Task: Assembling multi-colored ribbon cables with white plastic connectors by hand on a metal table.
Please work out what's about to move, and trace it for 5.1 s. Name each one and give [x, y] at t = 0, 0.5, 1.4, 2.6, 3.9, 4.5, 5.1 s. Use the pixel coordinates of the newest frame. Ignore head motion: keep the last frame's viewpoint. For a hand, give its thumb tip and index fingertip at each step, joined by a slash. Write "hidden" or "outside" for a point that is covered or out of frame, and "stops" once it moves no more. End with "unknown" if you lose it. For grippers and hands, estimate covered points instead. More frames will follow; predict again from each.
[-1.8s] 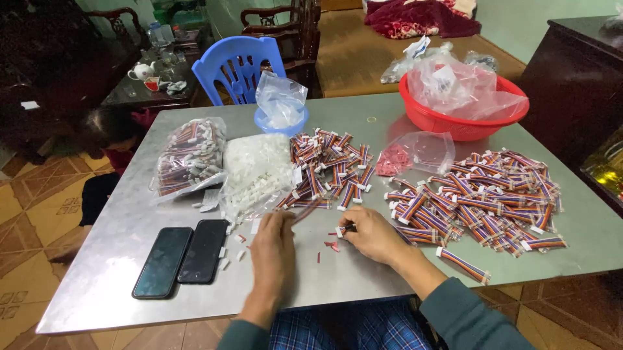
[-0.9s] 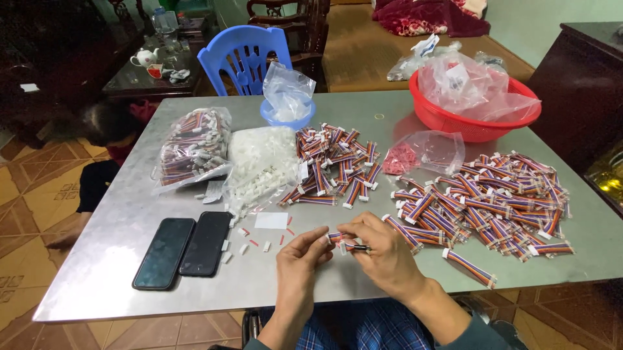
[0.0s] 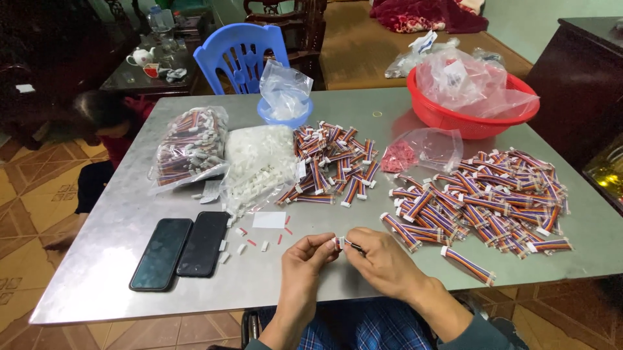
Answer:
small black tool with white connector tip: [352, 246] [347, 246] [389, 219] [357, 242] [350, 243] [371, 232] [348, 241]
left hand: [333, 243]/[334, 236] [334, 243]/[335, 236] [302, 205]/[301, 198] [318, 236]/[320, 225] [335, 241]/[336, 234] [325, 228]/[331, 216] [296, 210]/[297, 206]
right hand: [345, 245]/[363, 257] [348, 246]/[361, 254] [388, 228]/[378, 215] [356, 246]/[336, 230] [346, 241]/[362, 254] [371, 241]/[378, 235] [350, 250]/[335, 242]

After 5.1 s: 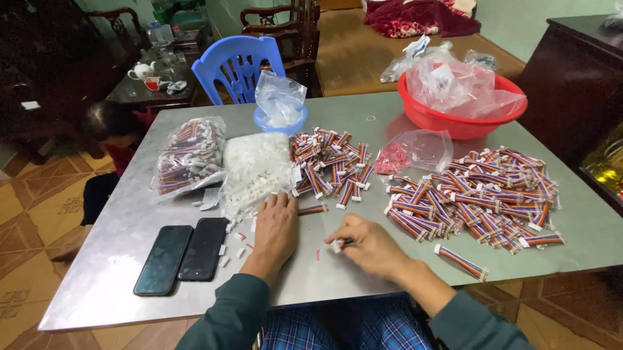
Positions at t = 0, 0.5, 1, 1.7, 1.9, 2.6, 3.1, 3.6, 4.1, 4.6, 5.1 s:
small black tool with white connector tip: [343, 243] [340, 245] [379, 236] [383, 238] [386, 238] [349, 260] [345, 261] [345, 251] [362, 248] [372, 230] [349, 237]
multi-colored ribbon cable: [311, 210] [311, 210] [311, 210] [326, 219] [303, 217] [314, 245] [312, 241] [320, 243] [342, 242] hidden hidden
left hand: [293, 214]/[293, 210] [303, 218]/[302, 219] [304, 228]/[304, 221] [306, 230]/[312, 214] [305, 219]/[309, 219] [331, 247]/[333, 237] [332, 246]/[335, 240] [335, 248]/[337, 243] [346, 249]/[349, 246] [307, 212]/[308, 205] [294, 203]/[299, 192]
right hand: [345, 251]/[330, 244] [359, 250]/[341, 240] [376, 233]/[365, 232] [385, 243]/[363, 229] [382, 244]/[367, 227] [352, 258]/[334, 241] [330, 266]/[327, 240] [343, 248]/[357, 260] [356, 256]/[367, 254] [371, 238]/[363, 232] [349, 243]/[347, 239]

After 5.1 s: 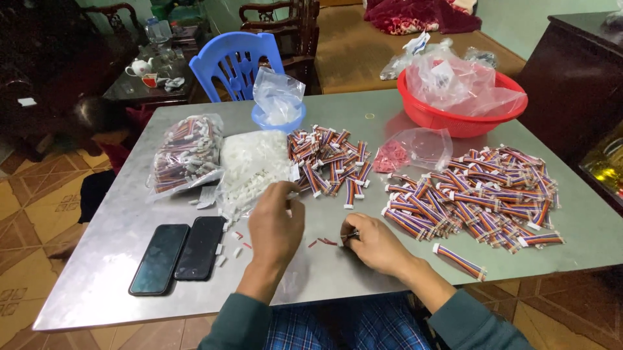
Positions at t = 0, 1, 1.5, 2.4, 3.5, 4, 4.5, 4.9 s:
small black tool with white connector tip: [349, 236] [366, 240] [349, 254] [346, 247] [377, 229] [336, 246] [359, 241] [346, 254]
multi-colored ribbon cable: [291, 197] [325, 225] [329, 242] [328, 246] hidden hidden hidden hidden
multi-colored ribbon cable: hidden hidden hidden hidden [329, 202] [310, 222] [327, 227] [333, 239]
left hand: [293, 203]/[298, 192] [310, 237]/[310, 230] [328, 243]/[330, 235] [333, 245]/[333, 240] [319, 219]/[320, 219] [292, 231]/[297, 224] [308, 235]/[307, 224] [322, 240]/[323, 230]
right hand: [349, 242]/[346, 238] [360, 242]/[341, 233] [347, 252]/[331, 237] [341, 245]/[358, 258] [378, 235]/[367, 226] [338, 244]/[337, 244] [339, 242]/[332, 235] [337, 245]/[330, 232]

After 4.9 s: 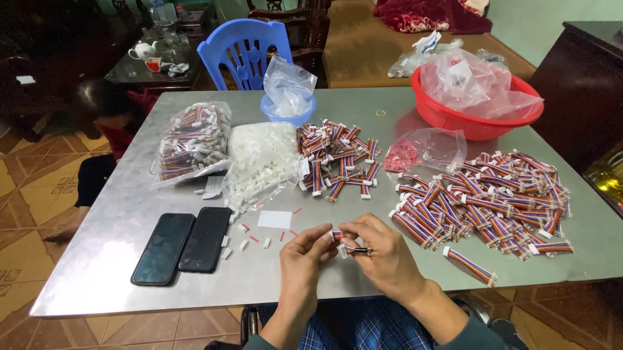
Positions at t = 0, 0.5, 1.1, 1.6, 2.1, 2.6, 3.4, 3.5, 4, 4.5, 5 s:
small black tool with white connector tip: [355, 251] [357, 255] [351, 240] [364, 240] [402, 211] [333, 243] [361, 250] [358, 252] [362, 249] [358, 242] [348, 240]
multi-colored ribbon cable: [342, 234] [340, 238] [342, 240] [353, 231] [408, 203] hidden hidden hidden hidden hidden hidden
multi-colored ribbon cable: hidden hidden hidden hidden hidden [322, 199] [340, 234] [341, 235] stops
left hand: [331, 236]/[331, 225] [337, 239]/[341, 233] [340, 239]/[340, 232] [335, 235]/[336, 229] [320, 203]/[327, 196] [307, 220]/[314, 215] [323, 237]/[326, 226] [326, 237]/[329, 225] [339, 241]/[341, 234] [338, 239]/[338, 231] [341, 241]/[342, 235]
right hand: [346, 241]/[340, 228] [346, 248]/[335, 231] [349, 238]/[363, 252] [350, 248]/[353, 222] [397, 214]/[402, 198] [338, 249]/[328, 244] [346, 242]/[339, 231] [348, 242]/[341, 228] [340, 248]/[340, 234] [351, 240]/[357, 253] [346, 242]/[358, 252]

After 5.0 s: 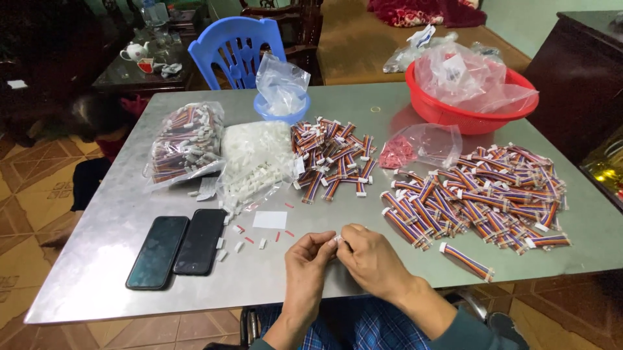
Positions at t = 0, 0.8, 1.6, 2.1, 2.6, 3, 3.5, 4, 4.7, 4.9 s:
small black tool with white connector tip: [343, 240] [437, 196] [319, 244] [381, 237] [358, 249] [356, 257] [357, 241] [361, 242] [394, 232] [383, 237]
multi-colored ribbon cable: hidden hidden [294, 199] [341, 221] [345, 239] [341, 242] [343, 240] [351, 231] hidden hidden
multi-colored ribbon cable: [311, 188] [311, 188] [311, 188] [311, 188] [311, 188] [311, 188] [311, 188] [311, 188] [312, 198] [312, 201]
left hand: [336, 241]/[337, 235] [304, 190]/[307, 187] [283, 208]/[278, 196] [318, 231]/[317, 219] [338, 238]/[340, 230] [337, 239]/[344, 233] [341, 239]/[341, 232] [334, 237]/[334, 230] [311, 197]/[311, 195] [302, 205]/[293, 172]
right hand: [341, 242]/[353, 252] [430, 203]/[438, 186] [323, 244]/[319, 240] [359, 237]/[352, 226] [360, 247]/[340, 232] [349, 249]/[336, 231] [352, 237]/[366, 253] [343, 253]/[354, 220] [390, 247]/[385, 233] [385, 245]/[381, 239]

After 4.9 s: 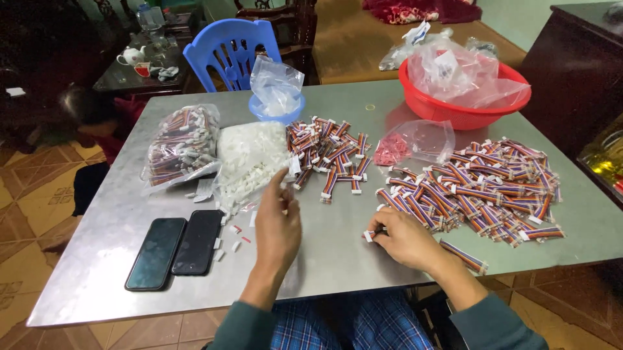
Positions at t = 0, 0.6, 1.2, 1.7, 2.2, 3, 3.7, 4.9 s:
small black tool with white connector tip: [374, 233] [345, 222] [338, 236] [341, 237] [337, 248] [364, 227] [345, 247] [336, 241]
multi-colored ribbon cable: [286, 199] [304, 245] [311, 246] hidden hidden [316, 234] [330, 240] [331, 240]
left hand: [292, 204]/[283, 172] [318, 237]/[324, 236] [321, 237]/[324, 242] [321, 236]/[324, 243] [323, 238]/[325, 247] [296, 229]/[295, 222] [324, 238]/[326, 232] [330, 240]/[332, 235]
right hand: [376, 242]/[372, 236] [326, 234]/[324, 227] [343, 240]/[331, 240] [338, 241]/[328, 245] [339, 247]/[336, 248] [343, 231]/[339, 222] [343, 246]/[323, 231] [336, 244]/[346, 253]

